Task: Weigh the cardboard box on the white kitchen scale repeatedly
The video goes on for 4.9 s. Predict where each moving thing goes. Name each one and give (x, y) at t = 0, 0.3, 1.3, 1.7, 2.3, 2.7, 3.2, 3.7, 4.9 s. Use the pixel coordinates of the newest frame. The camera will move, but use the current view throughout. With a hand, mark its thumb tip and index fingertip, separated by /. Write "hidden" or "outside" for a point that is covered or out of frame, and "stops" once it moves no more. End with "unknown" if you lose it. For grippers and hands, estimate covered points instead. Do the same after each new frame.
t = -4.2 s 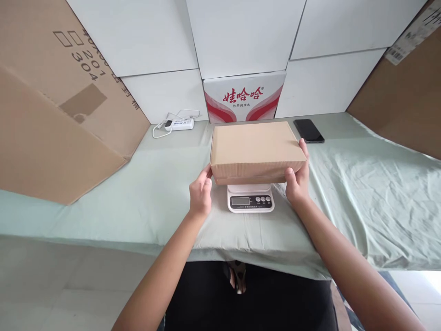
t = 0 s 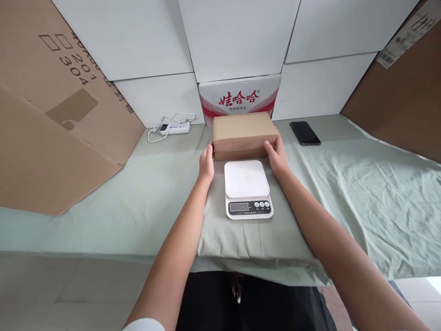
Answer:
small brown cardboard box: (244, 135) (244, 131) (252, 159) (253, 159) (259, 136) (247, 136) (245, 137) (246, 138) (247, 133)
left hand: (209, 142)/(217, 140) (209, 141)/(216, 136) (204, 185)/(212, 170) (198, 184)/(203, 165) (214, 158)/(217, 149) (216, 145)/(217, 142) (213, 146)/(217, 144) (213, 148)/(217, 145) unknown
right hand: (264, 142)/(268, 128) (265, 142)/(272, 123) (277, 179)/(294, 151) (301, 173)/(309, 146) (295, 150)/(302, 119) (269, 142)/(275, 124) (267, 145)/(273, 125) (268, 145)/(277, 125) (268, 149)/(281, 122)

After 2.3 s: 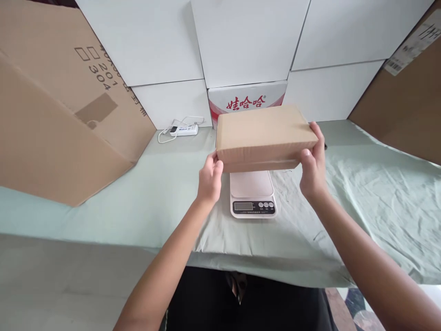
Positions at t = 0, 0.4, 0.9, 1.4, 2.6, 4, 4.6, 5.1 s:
small brown cardboard box: (264, 138) (252, 139) (250, 140) (251, 140) (252, 135) (258, 160) (257, 159) (250, 137)
left hand: (221, 157)/(224, 150) (222, 146)/(223, 144) (219, 147)/(223, 146) (219, 149)/(223, 147) unknown
right hand: (298, 151)/(305, 123) (273, 145)/(280, 127) (271, 147)/(278, 129) (272, 148)/(281, 129) (272, 151)/(286, 125) (289, 184)/(301, 152) (295, 182)/(301, 149) (275, 142)/(279, 126)

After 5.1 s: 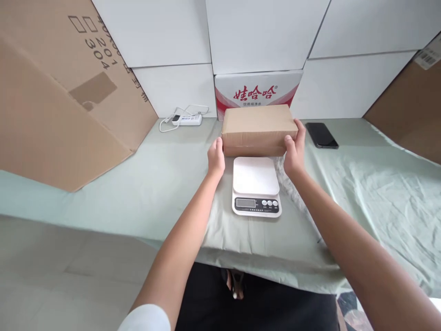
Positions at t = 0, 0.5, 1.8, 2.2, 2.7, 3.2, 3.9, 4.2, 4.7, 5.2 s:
small brown cardboard box: (258, 131) (261, 134) (260, 134) (270, 125) (267, 158) (268, 157) (268, 145) (262, 128) (259, 134) (258, 134)
right hand: (286, 137)/(292, 120) (284, 141)/(291, 125) (283, 144)/(293, 126) (298, 152)/(317, 120) (294, 183)/(317, 153) (307, 182)/(332, 152) (311, 156)/(314, 131) (290, 131)/(297, 115) (281, 141)/(291, 125) (280, 141)/(291, 124)

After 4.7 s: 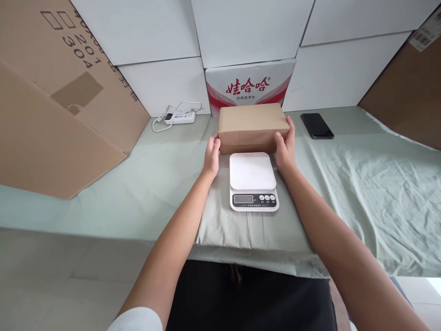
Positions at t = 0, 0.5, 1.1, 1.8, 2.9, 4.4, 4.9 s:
small brown cardboard box: (253, 128) (252, 129) (252, 128) (261, 113) (261, 151) (260, 107) (254, 127)
left hand: (218, 136)/(222, 135) (217, 136)/(222, 136) (215, 136)/(217, 135) (218, 142)/(221, 130) (217, 178)/(215, 157) (228, 128)/(223, 114) (229, 135)/(224, 131)
right hand: (275, 134)/(284, 117) (274, 134)/(285, 116) (275, 135)/(287, 118) (288, 138)/(310, 102) (301, 172)/(309, 138) (325, 113)/(314, 85) (283, 131)/(286, 115)

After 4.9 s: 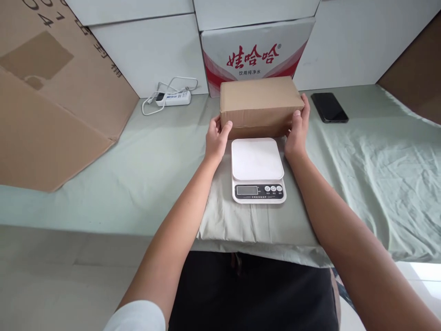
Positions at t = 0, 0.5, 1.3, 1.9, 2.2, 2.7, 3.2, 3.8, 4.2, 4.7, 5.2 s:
small brown cardboard box: (260, 108) (259, 107) (260, 108) (266, 95) (273, 113) (275, 133) (273, 136) (274, 136) (276, 136) (289, 110) (265, 107)
left hand: (231, 118)/(226, 113) (230, 118)/(225, 114) (228, 118)/(224, 114) (222, 116)/(224, 101) (194, 152)/(217, 128) (200, 168)/(219, 149) (199, 167)/(214, 146) (202, 168)/(215, 147) (201, 167)/(212, 147) (200, 142)/(208, 118) (219, 116)/(224, 109)
right hand: (296, 112)/(299, 94) (293, 113)/(292, 99) (293, 112)/(289, 100) (301, 112)/(302, 87) (300, 162)/(325, 111) (301, 167)/(324, 130) (314, 163)/(328, 129) (322, 165)/(330, 128) (329, 164)/(335, 126) (344, 150)/(361, 98) (304, 115)/(308, 88)

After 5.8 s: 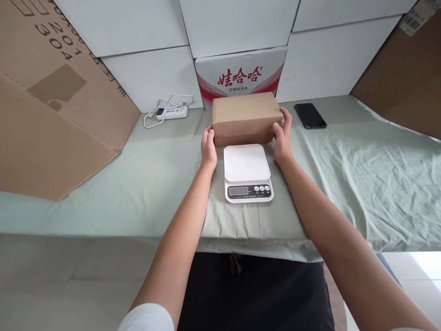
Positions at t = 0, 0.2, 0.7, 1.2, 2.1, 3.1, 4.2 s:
small brown cardboard box: (247, 119) (247, 119) (247, 119) (246, 119) (247, 119) (246, 117) (255, 141)
left hand: (212, 125)/(215, 125) (213, 125)/(215, 124) (215, 128)/(215, 125) (214, 128)/(214, 125) (212, 127)/(215, 128) (217, 130)/(215, 127) (200, 148)/(203, 158)
right hand: (273, 125)/(278, 109) (273, 125)/(278, 109) (272, 125)/(274, 108) (274, 123)/(277, 108) (275, 123)/(280, 109) (265, 129)/(275, 104) (285, 170)/(303, 141)

